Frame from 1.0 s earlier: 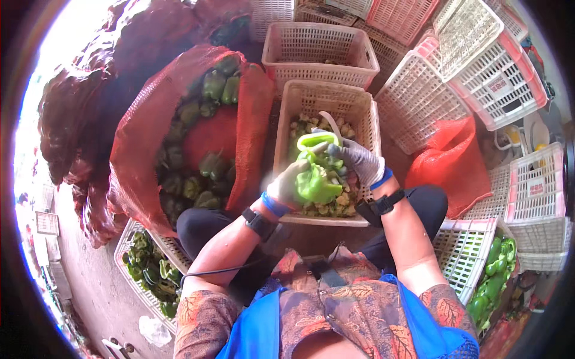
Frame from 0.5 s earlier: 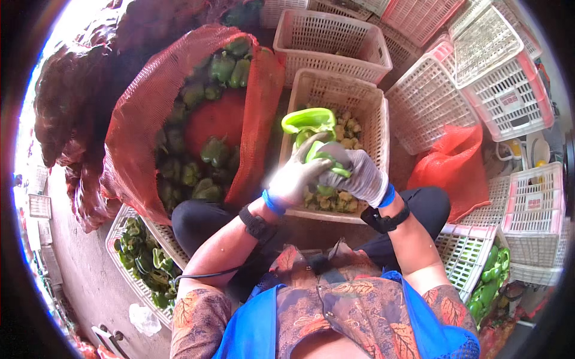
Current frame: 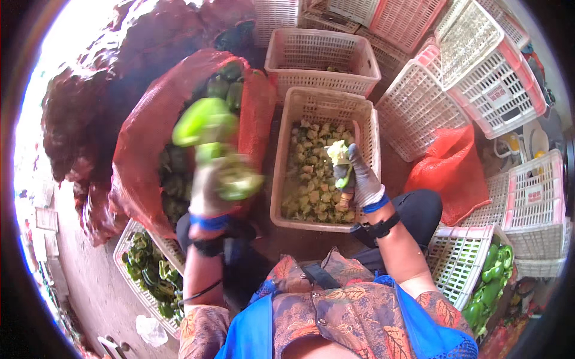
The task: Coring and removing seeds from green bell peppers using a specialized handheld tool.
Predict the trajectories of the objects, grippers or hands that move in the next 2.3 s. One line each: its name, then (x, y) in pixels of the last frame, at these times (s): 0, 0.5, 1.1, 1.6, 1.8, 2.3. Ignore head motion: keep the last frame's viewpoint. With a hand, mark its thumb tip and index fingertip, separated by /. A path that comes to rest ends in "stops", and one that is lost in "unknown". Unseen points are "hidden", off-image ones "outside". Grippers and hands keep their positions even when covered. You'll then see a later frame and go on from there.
curved metal coring tool: (348, 175) (350, 158) (322, 139) (228, 151) (222, 145) hidden
pepper core piece with green flesh: (339, 154) (342, 173) (303, 175) hidden hidden hidden
whole green bell pepper: (219, 162) (219, 162) (219, 162) (225, 155) (227, 152) (271, 160)
left hand: (218, 169)/(227, 158) (178, 230)/(162, 213) (294, 153)/(310, 155) (133, 264)/(127, 264) (119, 244)/(112, 234) (271, 176)/(269, 131)
right hand: (360, 145)/(338, 147) (344, 180)/(340, 173) (310, 167)/(305, 151) (231, 161)/(221, 150) (228, 158)/(230, 136) (286, 176)/(279, 130)

